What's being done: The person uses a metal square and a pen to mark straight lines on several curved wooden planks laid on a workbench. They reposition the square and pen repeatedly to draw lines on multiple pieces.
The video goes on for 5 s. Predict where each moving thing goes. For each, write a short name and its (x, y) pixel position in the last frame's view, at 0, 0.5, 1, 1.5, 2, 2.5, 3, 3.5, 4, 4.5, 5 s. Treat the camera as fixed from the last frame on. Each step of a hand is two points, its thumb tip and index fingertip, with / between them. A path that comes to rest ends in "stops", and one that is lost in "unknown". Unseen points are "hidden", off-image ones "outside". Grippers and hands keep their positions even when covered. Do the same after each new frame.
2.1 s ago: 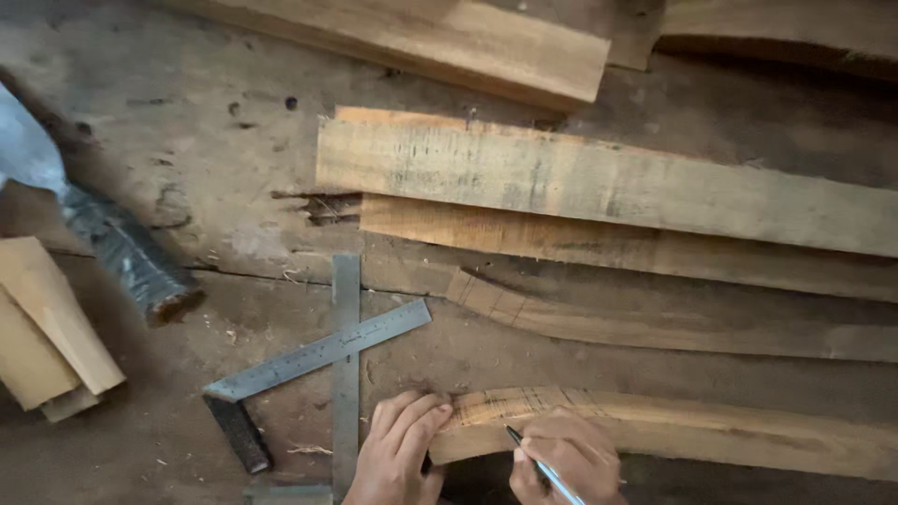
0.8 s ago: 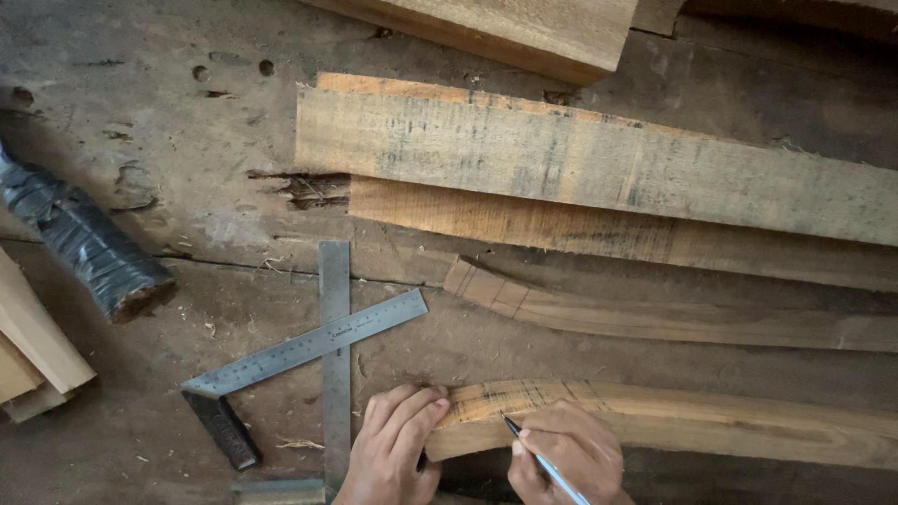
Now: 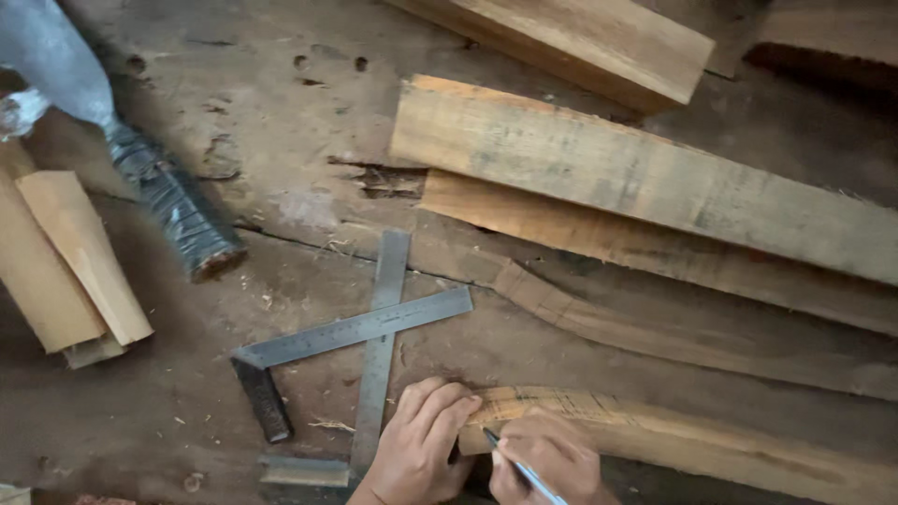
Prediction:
white pen with black tip: (528, 471) (525, 473) (529, 477) outside outside outside outside (635, 502) outside stops
metal try square with black handle: (331, 337) (331, 337) (331, 337) (331, 337) (304, 325) (423, 434) (543, 407) (504, 389) (528, 386) (518, 369) (521, 379)
curved golden wooden plank: (688, 449) (685, 448) (691, 450) (784, 495) outside outside outside outside outside outside outside
left hand: (466, 450)/(475, 397) (465, 445)/(474, 396) (465, 446)/(474, 398) (354, 431)/(345, 394) (260, 416)/(217, 401) outside outside outside outside (486, 499)/(532, 487) outside/(528, 488)
right hand: (498, 445)/(506, 446) (495, 438)/(501, 440) (497, 441)/(503, 445) (658, 472)/(652, 456) outside outside/(614, 474) outside (599, 487)/(630, 459) (621, 497)/(647, 476) stops

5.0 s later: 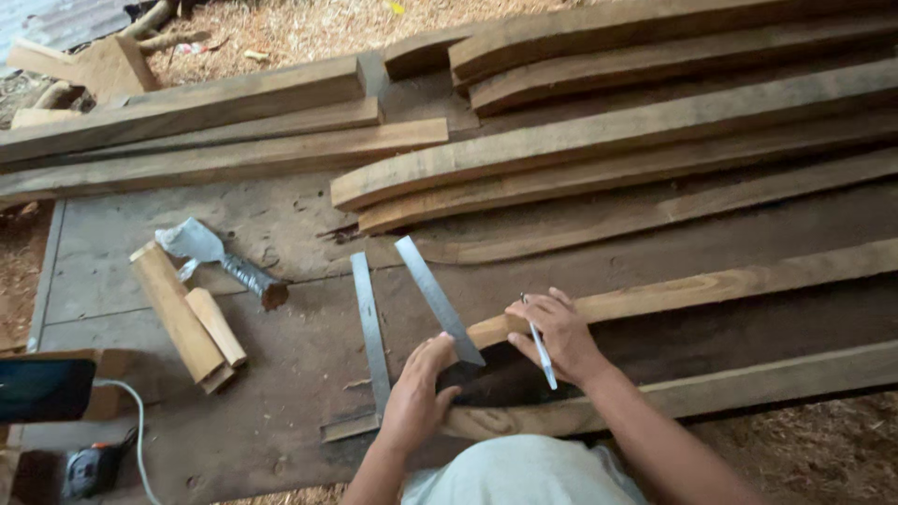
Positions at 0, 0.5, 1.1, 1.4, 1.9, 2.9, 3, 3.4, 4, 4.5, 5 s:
right hand: (511, 338)/(511, 311) (510, 334)/(509, 309) (510, 331)/(510, 306) (510, 330)/(510, 305) (510, 332)/(511, 305) (508, 331)/(509, 305) (509, 331)/(509, 305) (508, 330)/(509, 302) (509, 328)/(508, 302) (509, 329)/(508, 301) (498, 337)/(491, 322)

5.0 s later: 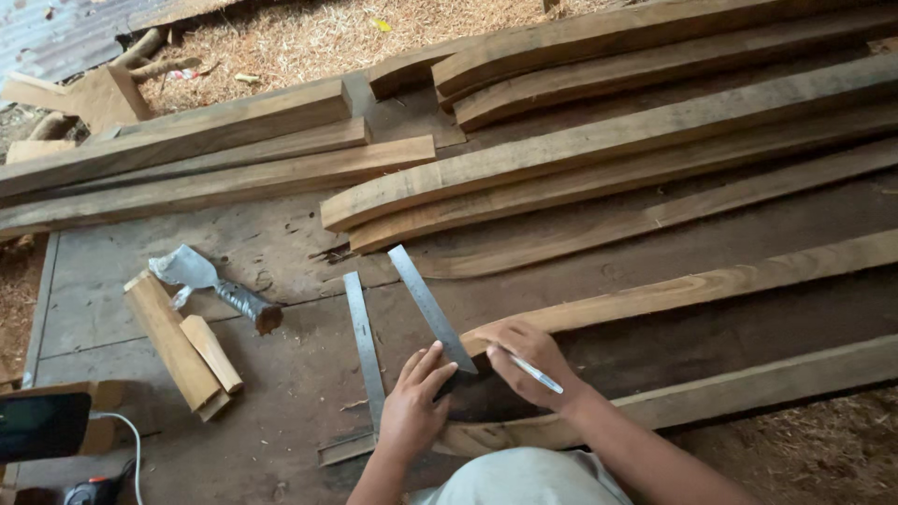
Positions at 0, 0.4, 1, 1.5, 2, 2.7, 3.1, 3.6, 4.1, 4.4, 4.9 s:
white pen with black tip: (528, 368) (499, 361) (487, 338) (515, 349) (527, 366) (521, 367) (521, 367) (465, 387) (452, 384) (469, 390) (491, 408)
metal try square with black handle: (436, 320) (436, 321) (434, 322) (431, 328) (399, 341) (400, 345) stops
curved golden wooden plank: (688, 289) (688, 289) (688, 289) (688, 289) (638, 307) (624, 312) (618, 312) (609, 328) stops
left hand: (446, 402)/(453, 367) (444, 404)/(453, 371) (443, 406)/(452, 371) (438, 411)/(444, 376) (414, 422)/(414, 389) stops
right hand: (493, 350)/(486, 335) (472, 355)/(475, 348) (469, 355)/(472, 350) (482, 338)/(475, 328) (503, 355)/(493, 337) (498, 356)/(488, 338) (496, 358)/(487, 339) (445, 387)/(441, 374) (434, 385)/(430, 374) (444, 391)/(440, 384) (465, 411)/(462, 401)

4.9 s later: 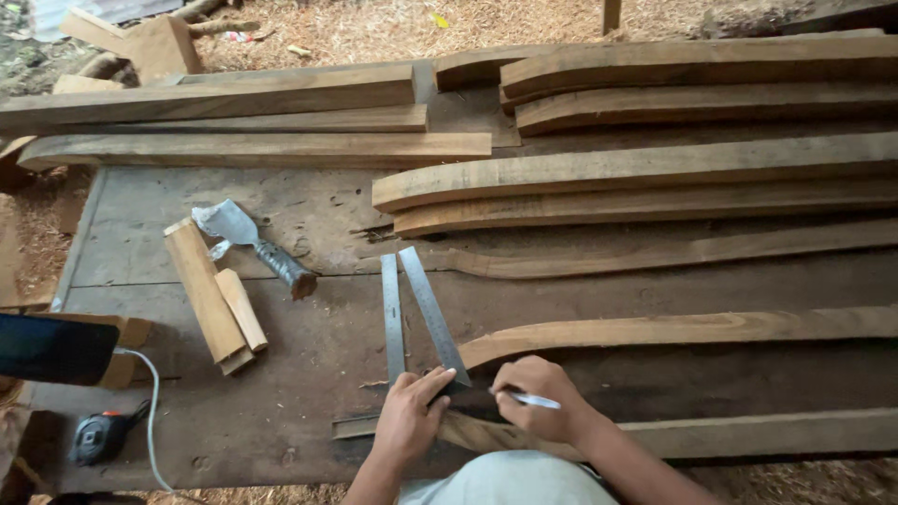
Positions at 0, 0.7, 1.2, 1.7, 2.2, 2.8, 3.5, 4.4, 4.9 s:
white pen with black tip: (528, 398) (575, 471) (541, 483) (517, 454) (511, 444) (508, 436) (506, 436) (528, 456) (529, 469)
metal try square with black handle: (436, 328) (459, 374) (478, 393) (480, 380) (486, 375) stops
curved greyish wooden plank: (695, 438) (683, 430) (732, 436) stops
left hand: (446, 404)/(449, 372) (423, 466)/(443, 434) (425, 468)/(453, 444) (434, 461)/(465, 435) (446, 456)/(471, 432) (439, 449)/(469, 427) (443, 451)/(468, 429) (440, 449)/(469, 429) (438, 446)/(469, 429)
right hand: (501, 397)/(499, 388) (554, 449)/(551, 422) (522, 472)/(515, 485) (498, 462)/(497, 478) (479, 451)/(473, 462) (474, 438)/(468, 443) (473, 439)/(468, 445) (512, 448)/(498, 455) (517, 448)/(501, 454)

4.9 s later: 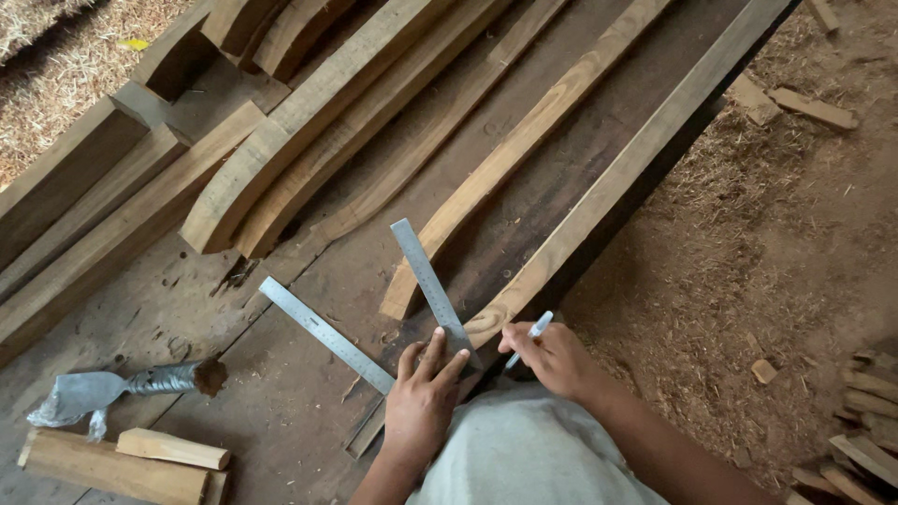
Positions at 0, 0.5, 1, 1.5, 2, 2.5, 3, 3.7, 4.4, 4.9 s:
white pen with black tip: (530, 338) (518, 358) (523, 364) (555, 384) (541, 395) (538, 398) (537, 401) (500, 404) (462, 402) (461, 407)
metal try square with black handle: (439, 302) (441, 302) (441, 304) (421, 319) (396, 328) stops
left hand: (453, 388)/(464, 354) (454, 388)/(465, 354) (453, 392)/(464, 355) (436, 407)/(445, 369) (408, 421)/(416, 379) (408, 426)/(418, 382) stops
right hand: (509, 332)/(504, 347) (491, 353)/(484, 335) (497, 359)/(490, 346) (526, 380)/(519, 374) (516, 393)/(510, 387) (512, 393)/(507, 388) (509, 398)/(503, 393) (474, 405)/(464, 396) (444, 405)/(428, 376) (448, 412)/(432, 388)

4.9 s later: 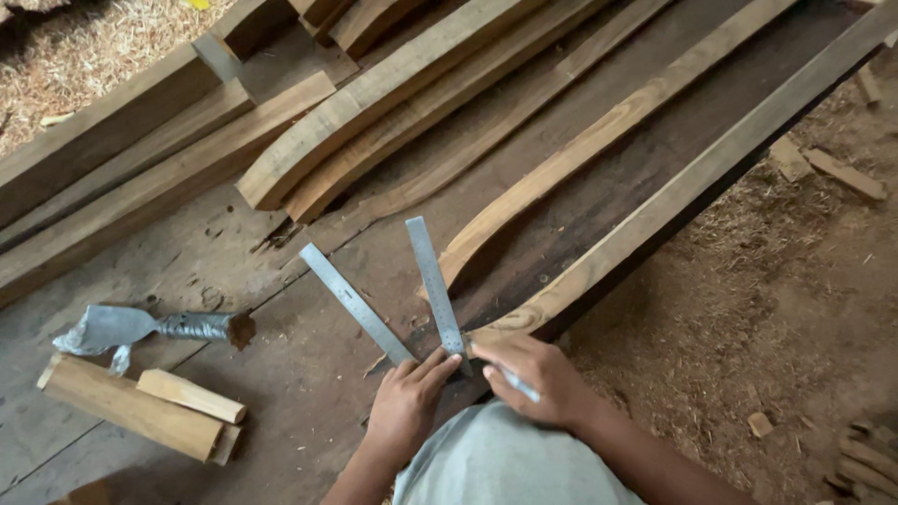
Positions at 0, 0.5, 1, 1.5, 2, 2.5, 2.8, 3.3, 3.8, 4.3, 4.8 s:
white pen with black tip: (508, 376) (519, 392) (587, 373) (682, 296) (803, 102) (670, 51) (671, 60) (658, 107) (622, 134) stops
metal try square with black handle: (441, 303) (440, 304) (350, 341) (357, 316) stops
curved golden wooden plank: (631, 109) (631, 109) (631, 109) (631, 109) outside outside outside outside outside outside outside
curved greyish wooden plank: (696, 175) (696, 175) (696, 175) (660, 197) (659, 157) stops
left hand: (439, 392)/(455, 359) (438, 392)/(455, 357) (347, 407)/(346, 376) (465, 361)/(458, 330) (455, 283)/(432, 258) (495, 223)/(479, 190) (506, 201)/(493, 149) (502, 186)/(481, 202) stops
right hand: (495, 379)/(481, 355) (495, 382)/(483, 366) (576, 364)/(567, 349) (676, 286)/(656, 275) (783, 90)/(769, 84) (667, 87)/(647, 51) (668, 93)/(642, 59) (629, 108)/(628, 115) (592, 142)/(593, 137) stops

